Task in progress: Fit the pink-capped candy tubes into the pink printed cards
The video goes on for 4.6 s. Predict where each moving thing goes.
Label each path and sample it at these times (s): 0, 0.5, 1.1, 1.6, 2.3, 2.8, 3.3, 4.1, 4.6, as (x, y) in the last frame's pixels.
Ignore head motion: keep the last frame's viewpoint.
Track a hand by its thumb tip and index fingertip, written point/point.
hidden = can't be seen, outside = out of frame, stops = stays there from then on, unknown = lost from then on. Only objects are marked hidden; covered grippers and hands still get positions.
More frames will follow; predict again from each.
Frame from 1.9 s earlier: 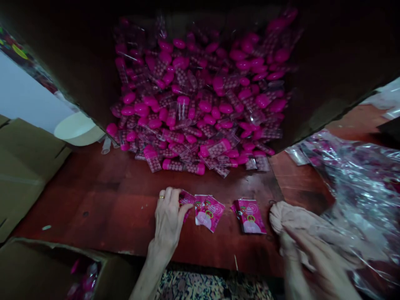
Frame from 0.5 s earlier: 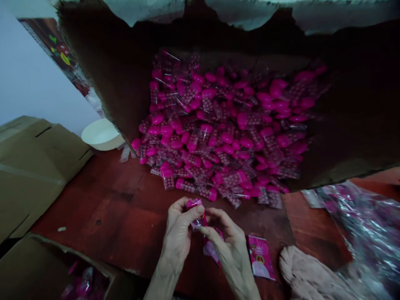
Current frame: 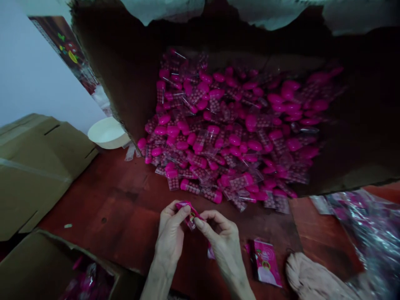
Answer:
pink printed card sleeve: (189, 214) (186, 210) (185, 210) (183, 210) (191, 203) (196, 204) (196, 204) (197, 204) (199, 207)
pink-capped candy tube: (212, 194) (208, 202) (203, 214) (199, 210) (210, 226) (213, 223) (218, 229) (215, 226) (218, 226)
left hand: (192, 204)/(188, 206) (185, 202)/(181, 200) (184, 203)/(182, 201) (184, 202)/(181, 200) (188, 193)/(186, 192) (193, 196)/(191, 194) unknown
right hand: (198, 217)/(200, 219) (207, 201)/(206, 190) (204, 215)/(193, 205) (200, 215)/(202, 199) (216, 225)/(213, 209) (218, 225)/(215, 208) (223, 229)/(224, 213) (218, 227)/(218, 210) (222, 227)/(223, 212)

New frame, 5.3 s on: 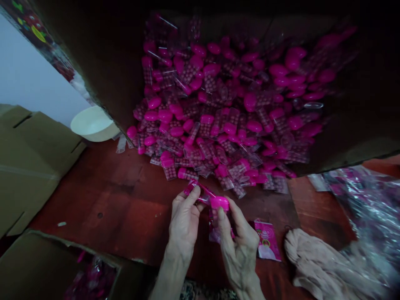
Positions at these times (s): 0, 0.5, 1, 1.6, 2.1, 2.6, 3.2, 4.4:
pink-capped candy tube: (219, 212) (220, 212) (221, 213) (220, 217) (222, 213) (220, 217) (223, 220) (216, 219)
left hand: (200, 187)/(196, 189) (203, 190)/(199, 188) (208, 192)/(204, 188) (206, 192)/(203, 189) (208, 195)/(205, 191) (205, 194)/(203, 192) (204, 193)/(204, 199) (202, 196)/(201, 195)
right hand: (222, 212)/(222, 197) (223, 212)/(224, 198) (224, 215)/(228, 198) (223, 217)/(228, 200) (225, 212)/(227, 197) (223, 217)/(225, 201) (223, 219)/(228, 203) (218, 215)/(218, 200)

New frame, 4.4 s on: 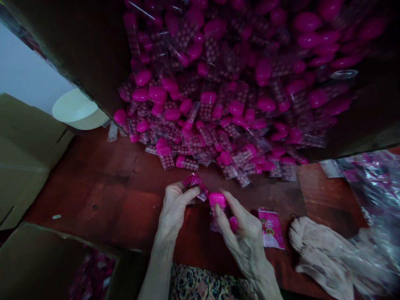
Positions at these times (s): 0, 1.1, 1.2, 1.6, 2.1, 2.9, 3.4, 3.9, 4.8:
pink printed card sleeve: (196, 186) (200, 195) (200, 197) (197, 201) (200, 213) (206, 219) (201, 222) (225, 210) (252, 201)
pink-capped candy tube: (217, 209) (219, 221) (220, 225) (226, 219) (240, 200) (240, 200) (240, 200) (240, 200) hidden
left hand: (202, 187)/(201, 186) (207, 199)/(208, 195) (205, 202)/(207, 198) (197, 193)/(195, 195) (198, 197)/(197, 204) (205, 205)/(205, 213) (200, 206)/(199, 217) (233, 199)/(226, 204) (253, 199)/(246, 197)
right hand: (220, 207)/(220, 191) (221, 210)/(213, 201) (221, 213)/(214, 203) (228, 214)/(222, 199) (219, 230)/(216, 213) (223, 232)/(215, 220) (218, 236)/(210, 223) (236, 221)/(232, 228) (261, 210)/(249, 221)

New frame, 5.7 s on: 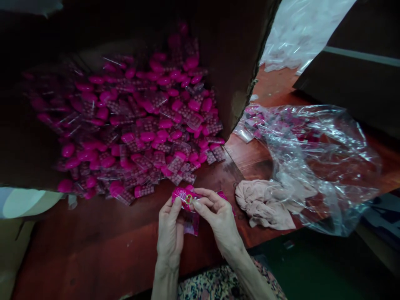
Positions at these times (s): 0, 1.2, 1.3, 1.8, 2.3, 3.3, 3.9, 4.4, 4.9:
pink printed card sleeve: (186, 200) (164, 201) (163, 202) (155, 200) (156, 200) (165, 196) stops
pink-capped candy tube: hidden (191, 193) (190, 192) (190, 195) (191, 196) (182, 210) (181, 208) stops
left hand: (180, 197)/(185, 194) (158, 201)/(156, 203) (157, 201)/(154, 203) (151, 200)/(148, 201) (151, 200)/(149, 201) (161, 197)/(162, 195) (170, 201)/(173, 198) (169, 199)/(171, 197) (172, 200)/(174, 199)
right hand: (194, 201)/(195, 190) (189, 186)/(188, 179) (188, 185)/(188, 181) (186, 189)/(188, 184) (189, 194)/(189, 195) (174, 207)/(176, 208) (173, 211)/(177, 206) (174, 214)/(176, 206) (175, 213)/(175, 207)

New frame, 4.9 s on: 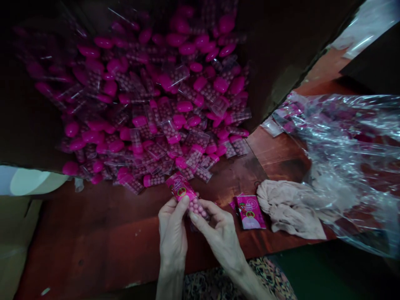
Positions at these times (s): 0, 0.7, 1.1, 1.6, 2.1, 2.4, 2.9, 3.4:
pink printed card sleeve: (180, 188) (183, 188) (182, 187) (185, 189) (194, 196) (194, 200) (194, 206) (197, 208)
left hand: (188, 195)/(190, 194) (187, 195)/(195, 191) (188, 195)/(192, 190) (192, 198)/(197, 195) (202, 205)/(205, 201) (194, 204)/(192, 191) (199, 209)/(192, 196) (196, 212)/(187, 196)
right hand: (192, 211)/(190, 203) (191, 212)/(191, 202) (190, 209)/(188, 199) (193, 213)/(194, 199) (200, 211)/(197, 188) (196, 218)/(194, 191) (195, 217)/(191, 205) (193, 224)/(192, 214)

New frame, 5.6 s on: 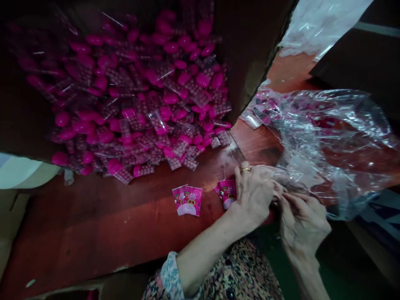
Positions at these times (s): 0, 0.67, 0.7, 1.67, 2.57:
pink printed card sleeve: (193, 201) (190, 197) (190, 197) (186, 195) (158, 199)
left hand: (273, 187)/(269, 187) (167, 200)/(169, 201) (169, 199)/(171, 202) (177, 195)/(175, 195) (153, 190)/(155, 191)
right hand: (281, 195)/(281, 194) (191, 201)/(187, 203) (191, 201)/(187, 203) (189, 201)/(183, 207) unknown

